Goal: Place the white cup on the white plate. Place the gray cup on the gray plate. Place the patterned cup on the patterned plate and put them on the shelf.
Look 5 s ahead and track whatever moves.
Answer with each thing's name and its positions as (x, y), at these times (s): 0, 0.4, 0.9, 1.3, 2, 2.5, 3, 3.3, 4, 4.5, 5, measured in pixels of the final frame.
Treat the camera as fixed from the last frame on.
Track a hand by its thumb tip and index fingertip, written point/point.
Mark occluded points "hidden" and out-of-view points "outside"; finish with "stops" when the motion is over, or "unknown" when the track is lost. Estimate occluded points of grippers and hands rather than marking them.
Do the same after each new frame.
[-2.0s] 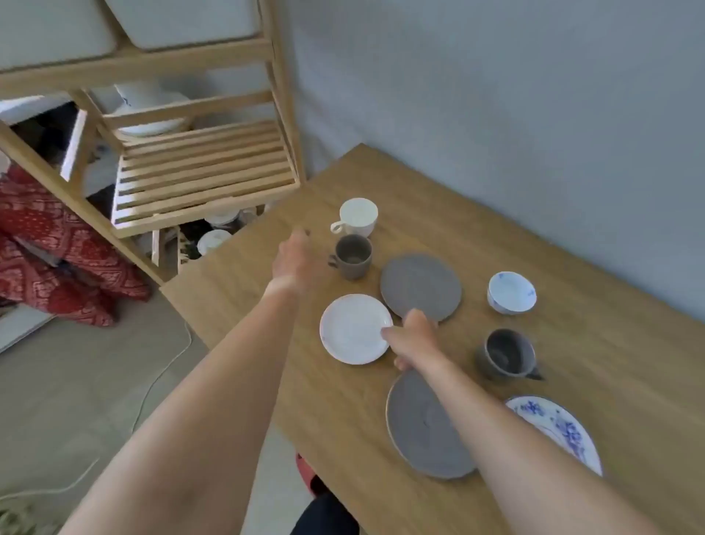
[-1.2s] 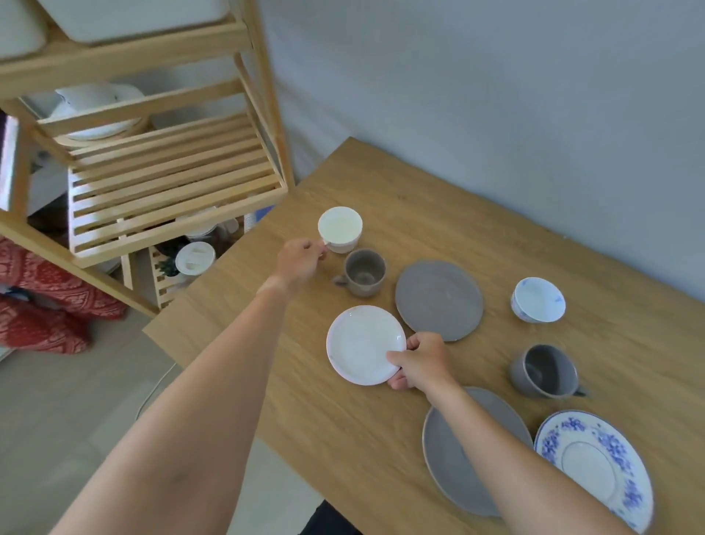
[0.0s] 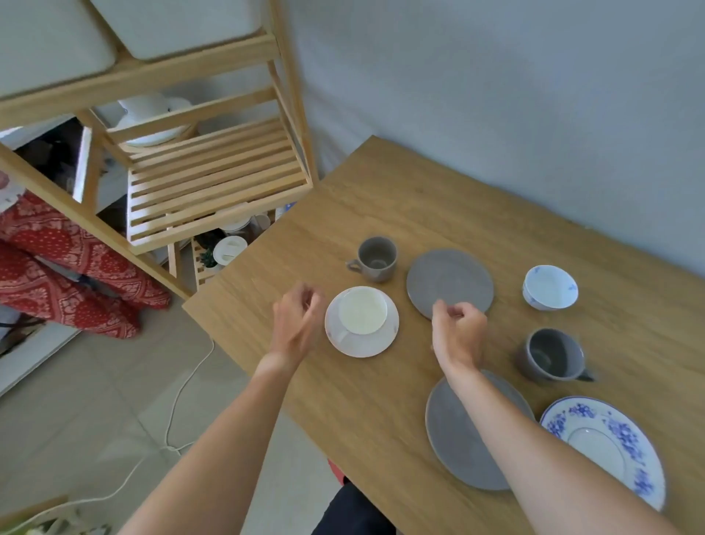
small gray cup: (377, 259) (377, 257) (429, 260) (449, 266) (455, 274) stops
large gray cup: (553, 356) (553, 356) (553, 356) (553, 356) (550, 360) (487, 400) (481, 395) stops
large gray plate: (475, 431) (475, 431) (475, 431) (475, 431) (475, 431) (470, 403) stops
blue patterned cup: (550, 288) (550, 288) (550, 288) (550, 288) (550, 288) (550, 288) (550, 288) (550, 288) (611, 327) (641, 409) (674, 340)
blue patterned plate: (603, 453) (603, 453) (603, 453) (603, 453) (603, 453) (603, 453) (603, 453) (603, 453) (611, 392) (631, 416) (664, 352)
left hand: (318, 293)/(322, 304) (395, 283)/(372, 235) (438, 285)/(431, 242) (460, 295)/(445, 239) (457, 387)/(461, 367) (438, 402)/(431, 397) (463, 333)/(466, 332) (540, 310)/(523, 283) (633, 360)/(600, 301) (657, 449)/(626, 370) outside/(647, 307)
right hand: (438, 303)/(436, 316) (459, 305)/(481, 291) (451, 299)/(478, 284) (471, 313)/(487, 295) (578, 366)/(580, 379) (517, 393)/(536, 415) (529, 369)/(526, 389) (631, 434)/(631, 426) (653, 417)/(663, 419) (672, 450)/(668, 442) outside

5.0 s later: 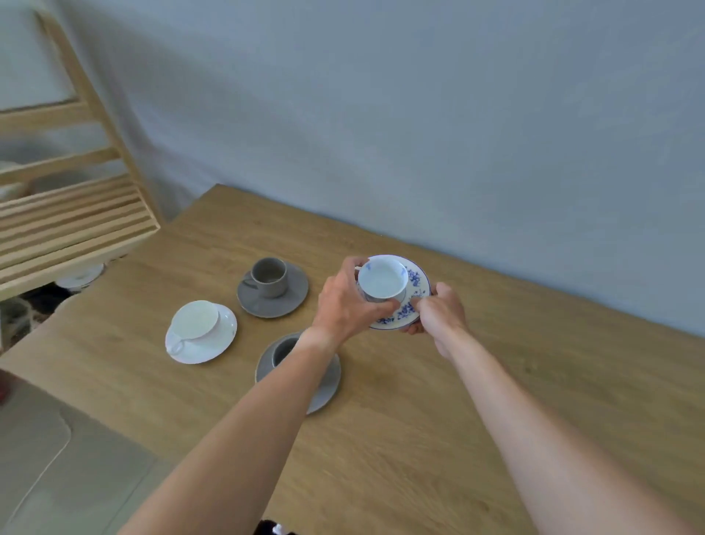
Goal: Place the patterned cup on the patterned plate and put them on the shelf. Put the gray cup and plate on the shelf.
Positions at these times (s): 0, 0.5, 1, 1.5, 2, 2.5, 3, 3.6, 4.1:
small gray cup: (270, 277) (270, 277) hidden hidden hidden hidden hidden (265, 271) (178, 237)
small gray plate: (273, 290) (273, 290) (273, 290) (273, 290) (273, 290) (273, 290) (273, 290) (275, 294) (200, 262)
blue patterned cup: (382, 280) (125, 241) outside outside outside stops
blue patterned plate: (392, 293) (160, 257) outside (26, 235) (14, 227) stops
left hand: (398, 303)/(369, 264) (141, 261)/(114, 226) outside (6, 233)/outside outside outside (161, 269)/(157, 238) (269, 293)/(268, 262) (189, 259)/(186, 234)
right hand: (418, 305)/(413, 297) (188, 262)/(182, 256) (13, 275)/(8, 273) (35, 236)/(41, 234) (26, 216)/(41, 217) (25, 236)/(44, 214) (214, 236)/(241, 218) (301, 293)/(301, 293) (228, 258)/(224, 256)

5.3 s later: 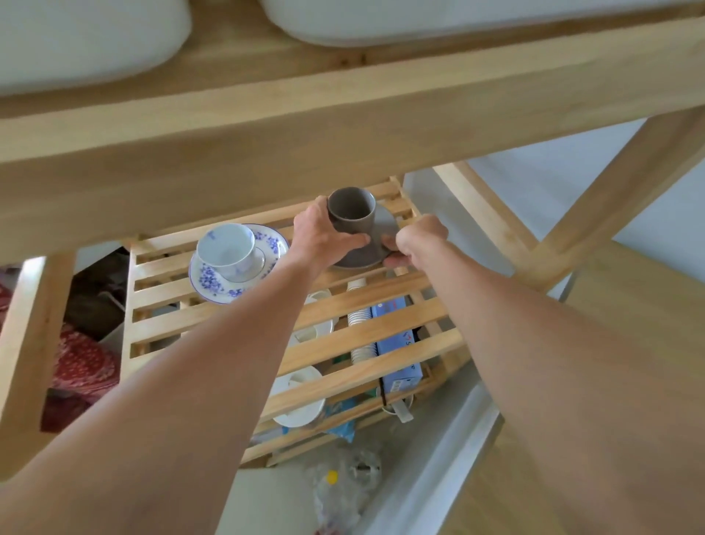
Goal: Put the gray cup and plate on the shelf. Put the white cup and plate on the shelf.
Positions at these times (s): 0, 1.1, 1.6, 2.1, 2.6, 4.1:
white cup: outside outside outside outside (309, 419) (225, 339)
white plate: outside outside outside outside (329, 451) (241, 352)
left hand: (369, 237)/(338, 209) outside/(630, 502) unknown
right hand: (392, 245)/(398, 238) (700, 478)/(680, 409) outside outside (339, 426)/(332, 428) (291, 337)/(300, 332)

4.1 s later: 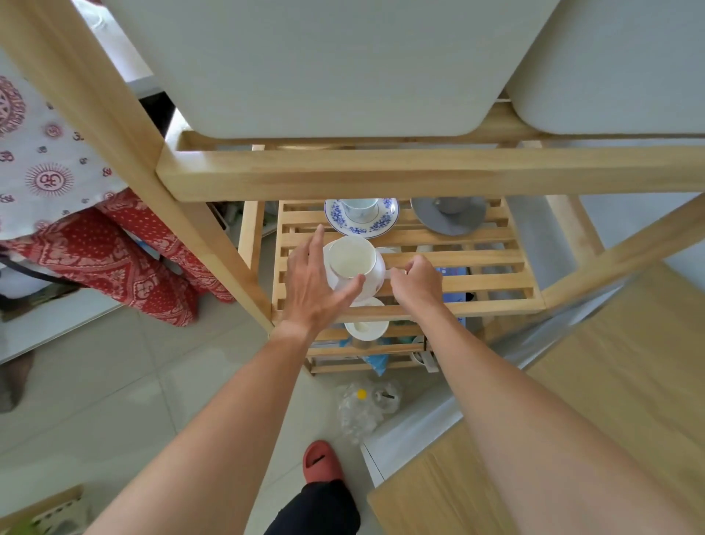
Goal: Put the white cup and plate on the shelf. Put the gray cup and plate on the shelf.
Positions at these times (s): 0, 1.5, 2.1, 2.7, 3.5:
large gray cup: hidden outside outside (459, 266) (435, 250)
large gray plate: hidden outside outside (460, 288) (438, 269)
left hand: (360, 276)/(317, 229) outside outside (469, 299)/(451, 248) (442, 279)/(423, 231)
right hand: (396, 271)/(401, 270) outside outside (480, 293)/(480, 289) (450, 281)/(454, 281)

